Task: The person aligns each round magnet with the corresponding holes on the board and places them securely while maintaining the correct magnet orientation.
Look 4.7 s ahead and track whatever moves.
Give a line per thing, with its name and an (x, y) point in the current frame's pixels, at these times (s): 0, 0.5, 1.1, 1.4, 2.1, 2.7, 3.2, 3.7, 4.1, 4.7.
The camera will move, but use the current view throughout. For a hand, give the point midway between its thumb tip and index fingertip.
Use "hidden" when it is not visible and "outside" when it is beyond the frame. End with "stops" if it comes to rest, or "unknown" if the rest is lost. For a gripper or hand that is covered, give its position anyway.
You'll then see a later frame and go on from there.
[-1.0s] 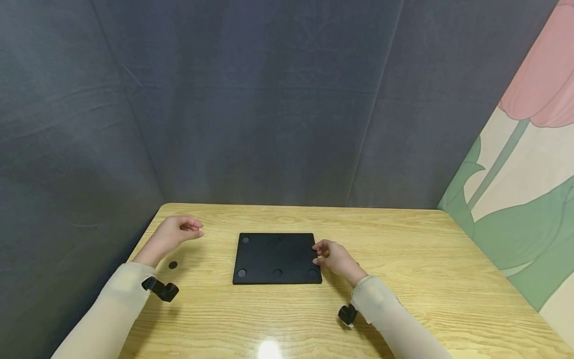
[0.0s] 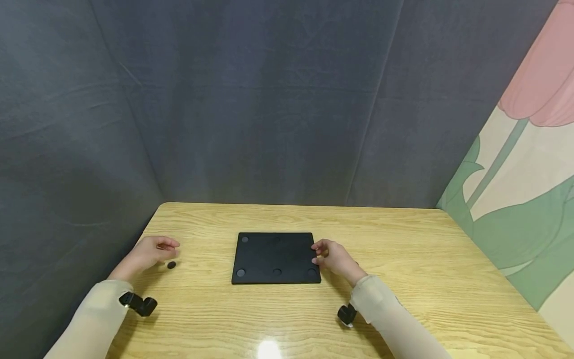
small round dark magnet: (171, 265) (172, 265) (172, 264) (172, 264) (172, 264) (172, 264) (173, 261) (185, 242) (206, 232) (241, 223)
left hand: (185, 250) (183, 259) (180, 265) (179, 266) (178, 267) (178, 266) (179, 263) (191, 246) (212, 234) (247, 226)

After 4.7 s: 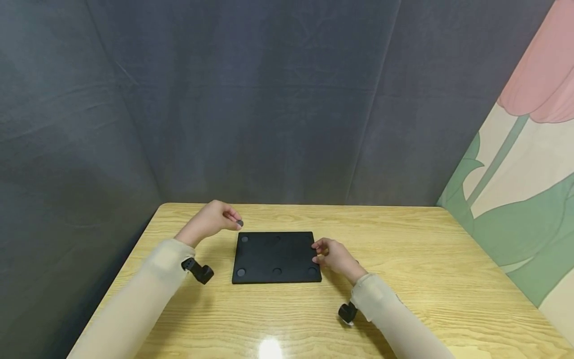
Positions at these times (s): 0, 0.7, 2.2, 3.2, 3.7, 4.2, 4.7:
small round dark magnet: (240, 222) (261, 235) (279, 268) stops
left hand: (246, 225) (268, 237) (285, 271) stops

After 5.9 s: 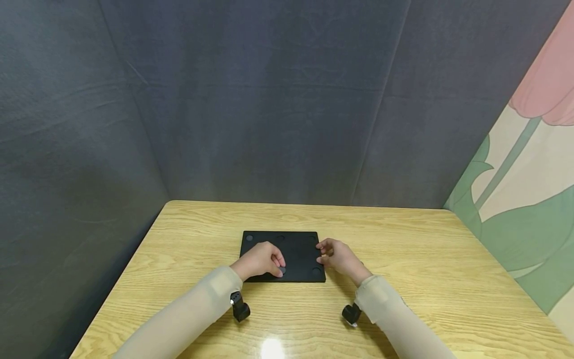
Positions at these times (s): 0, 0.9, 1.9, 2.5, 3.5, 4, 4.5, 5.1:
left hand: (288, 272) (288, 269) (251, 240) (245, 248) (246, 255) stops

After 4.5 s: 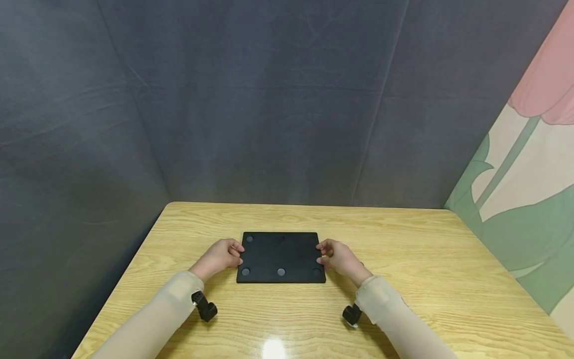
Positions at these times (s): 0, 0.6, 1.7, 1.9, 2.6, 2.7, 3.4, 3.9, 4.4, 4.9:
right hand: (324, 255) (327, 251) (348, 234) (347, 235) (354, 247) (355, 249) (364, 259) (365, 264) stops

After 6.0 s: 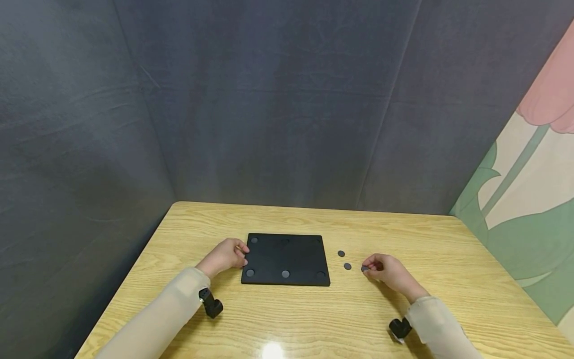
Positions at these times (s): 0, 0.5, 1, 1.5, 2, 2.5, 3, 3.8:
small round dark magnet: (365, 268) (364, 263) (362, 246) (347, 233) (328, 234) (313, 231) (300, 224) (292, 227)
right hand: (371, 271) (371, 264) (367, 247) (354, 235) (335, 237) (319, 233) (305, 227) (299, 229)

